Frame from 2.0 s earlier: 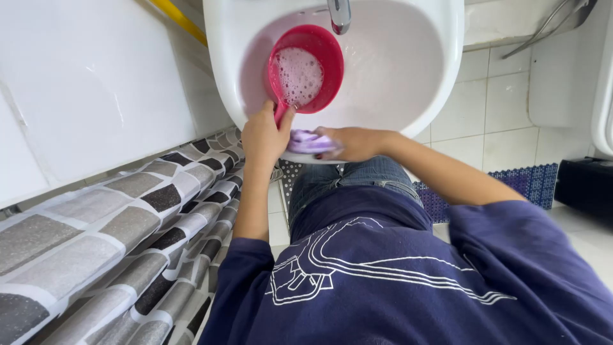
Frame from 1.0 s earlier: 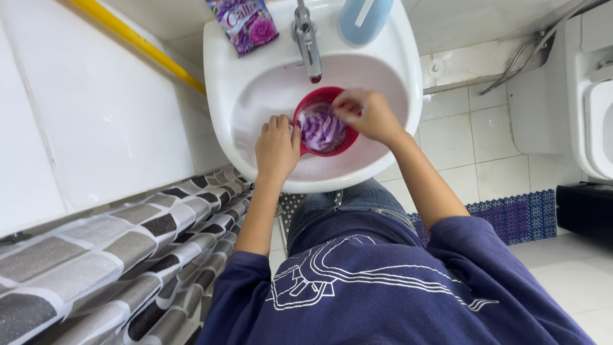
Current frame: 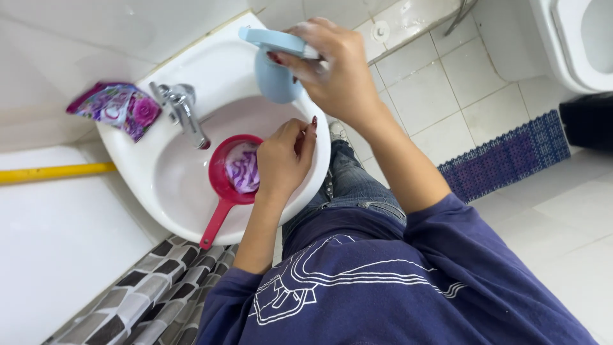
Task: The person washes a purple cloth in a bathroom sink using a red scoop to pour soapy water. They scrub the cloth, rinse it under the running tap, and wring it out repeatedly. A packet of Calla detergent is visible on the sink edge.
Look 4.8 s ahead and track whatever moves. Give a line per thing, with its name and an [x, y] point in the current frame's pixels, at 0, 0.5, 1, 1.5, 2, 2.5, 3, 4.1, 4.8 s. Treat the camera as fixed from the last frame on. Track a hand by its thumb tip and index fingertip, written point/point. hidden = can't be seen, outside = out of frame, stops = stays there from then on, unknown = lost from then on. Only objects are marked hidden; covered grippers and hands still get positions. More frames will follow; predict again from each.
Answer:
red plastic scoop: [238, 172] [238, 172] [238, 172] [238, 172] [238, 172] [238, 172] [238, 172] [231, 134] [227, 130]
light blue spray bottle: [279, 65] [406, 43] [354, 73] [337, 58] [332, 57] [333, 62] [333, 62] hidden hidden
left hand: [312, 128]/[307, 133] [361, 117]/[356, 116] [375, 118]/[354, 103] [360, 115]/[354, 104] [370, 105]/[374, 96] [381, 116]/[387, 92] [267, 165]/[250, 142] [227, 175]/[219, 180] [220, 171]/[212, 180]
right hand: [279, 57]/[284, 38] [386, 59]/[386, 43] [351, 78]/[353, 68] [339, 73]/[340, 58] [332, 78]/[339, 65] [351, 104]/[353, 91] [278, 151]/[279, 140] [289, 153]/[280, 117] [285, 154]/[293, 143]

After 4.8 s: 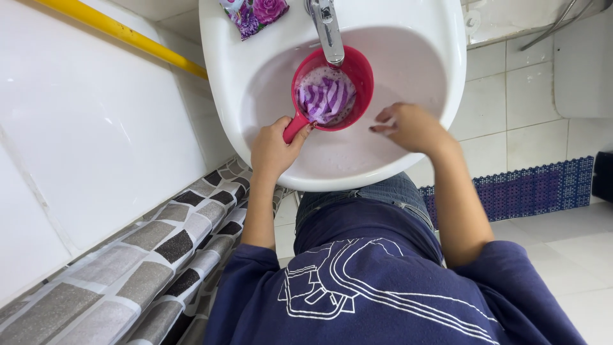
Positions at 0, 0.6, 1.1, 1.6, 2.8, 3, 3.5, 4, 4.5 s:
red plastic scoop: [331, 88] [345, 93] [348, 94] [346, 97] [345, 95] [347, 91] [347, 92] [307, 106] [290, 116]
purple striped cloth: [326, 100] [327, 101] [334, 107] outside [433, 1] [454, 46] [419, 33] [362, 102] [409, 79]
left hand: [312, 127]/[295, 134] [325, 132]/[305, 137] [331, 133]/[312, 136] [331, 135]/[311, 140] [330, 131]/[310, 137] [332, 129]/[312, 131] [333, 131]/[314, 142] [305, 152]/[292, 170] [296, 164]/[287, 182]
right hand: [373, 131]/[380, 123] [331, 122]/[325, 90] [341, 125]/[331, 100] outside outside [435, 55]/[477, 25] [419, 62]/[440, 19] [361, 108]/[370, 71] [406, 112]/[401, 87]

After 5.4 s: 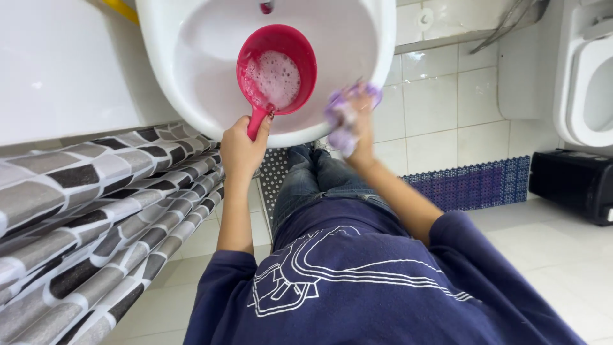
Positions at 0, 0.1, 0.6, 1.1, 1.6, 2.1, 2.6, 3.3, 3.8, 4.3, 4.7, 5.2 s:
red plastic scoop: [277, 71] [283, 69] [285, 42] [279, 39] [279, 39] [262, 37] [181, 45] [147, 23] [208, 32] [308, 40] [296, 21] [299, 35]
purple striped cloth: [347, 113] [329, 126] [329, 115] [362, 63] [349, 49] [304, 102] [280, 104] [239, 109] [244, 107] [428, 50] [308, 58] [197, 98]
left hand: [269, 117]/[255, 136] [274, 114]/[260, 130] [277, 91]/[273, 103] [234, 87]/[238, 96] [221, 87]/[220, 82] [253, 82]/[255, 99] [175, 118]/[185, 136] [147, 99]/[160, 119] [181, 79]/[192, 104] [272, 71]/[279, 103] [281, 86]/[281, 93] [144, 106]/[143, 91]
right hand: [331, 121]/[337, 100] [309, 142]/[315, 118] [317, 129]/[339, 96] [347, 78]/[385, 56] [332, 86]/[338, 48] [312, 104]/[315, 101] [219, 108]/[216, 102] [247, 132]/[240, 115] [236, 126]/[249, 111] [446, 57]/[442, 25] [316, 52]/[320, 31] [194, 139]/[179, 112]

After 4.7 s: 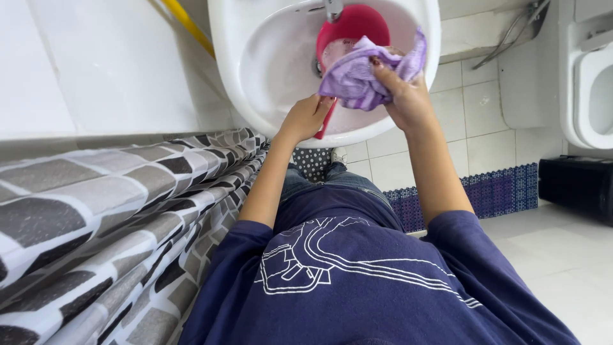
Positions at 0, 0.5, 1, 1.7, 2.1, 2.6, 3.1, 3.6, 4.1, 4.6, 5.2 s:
red plastic scoop: [351, 40] [345, 52] stops
purple striped cloth: [369, 73] [254, 111] [291, 124] [312, 135] [240, 92] [258, 128] [230, 52] [280, 123] [243, 83] [238, 11] [258, 10]
purple Calla detergent packet: outside outside outside outside outside outside outside outside outside [161, 23] [168, 32]
left hand: [331, 99]/[328, 105] [211, 119]/[210, 105] [217, 129]/[215, 115] [224, 128]/[220, 111] [231, 121]/[218, 103] [215, 105]/[217, 86] [217, 71]/[193, 46] outside outside [168, 60]/[168, 65] [172, 61]/[169, 63]
right hand: [379, 67]/[380, 49] [249, 149]/[236, 124] [289, 137]/[303, 112] [313, 141]/[321, 114] [232, 115]/[256, 83] [259, 141]/[268, 100] [212, 88]/[203, 53] [284, 126]/[285, 107] [249, 107]/[233, 75] [224, 37]/outside [241, 29]/[247, 0]

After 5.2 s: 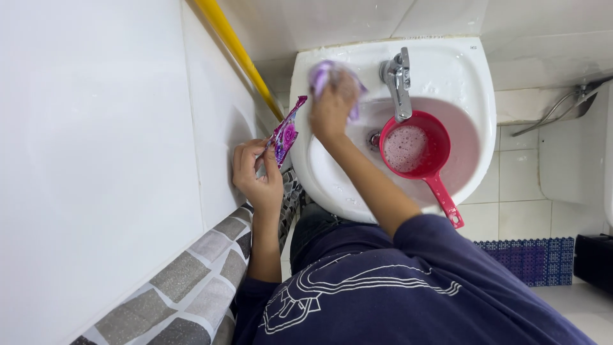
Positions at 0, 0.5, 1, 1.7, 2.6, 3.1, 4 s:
purple striped cloth: [333, 83] [340, 81] [308, 108] [330, 165] [389, 93] [443, 115] [437, 82]
purple Calla detergent packet: [285, 135] [289, 136] [292, 131] [314, 86] [340, 70] [344, 60] [344, 60]
left hand: [270, 144]/[267, 145] [274, 144]/[271, 146] [275, 142]/[272, 142] [297, 90]/[291, 93] [320, 70]/[314, 71] [312, 70]/[305, 56] [318, 110]/[300, 93]
right hand: [314, 97]/[326, 74] [331, 93]/[340, 72] [303, 135]/[304, 107] [338, 168]/[335, 158] [395, 90]/[406, 76] [439, 118]/[457, 93] [427, 89]/[433, 70]

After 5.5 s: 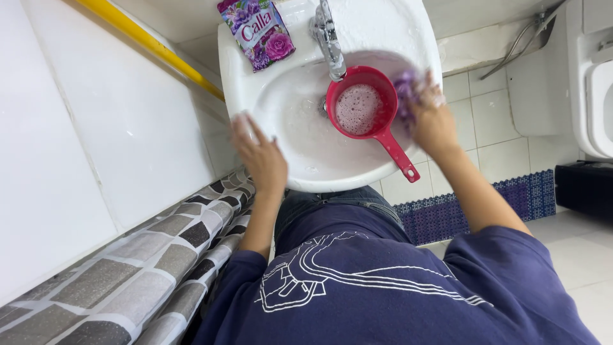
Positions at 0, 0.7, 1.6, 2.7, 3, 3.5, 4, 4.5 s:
red plastic scoop: [362, 103] [347, 115] [351, 118] [380, 158] [363, 161] [367, 160] [368, 172] [361, 158]
purple striped cloth: [408, 98] [375, 155] [423, 128] [390, 127] [413, 71] [429, 99] [428, 84] [427, 68]
left hand: [275, 136]/[241, 117] [342, 150]/[332, 153] [326, 176]/[325, 163] [357, 191]/[355, 192] [348, 193]/[346, 198] [350, 185]/[346, 192] [350, 192]/[348, 194] [349, 185]/[346, 189]
right hand: [410, 112]/[406, 88] [375, 161]/[374, 142] [431, 145]/[428, 119] [391, 132]/[388, 123] [425, 65]/[411, 55] [437, 97]/[422, 94] [410, 62]/[400, 55] [432, 72]/[418, 62]

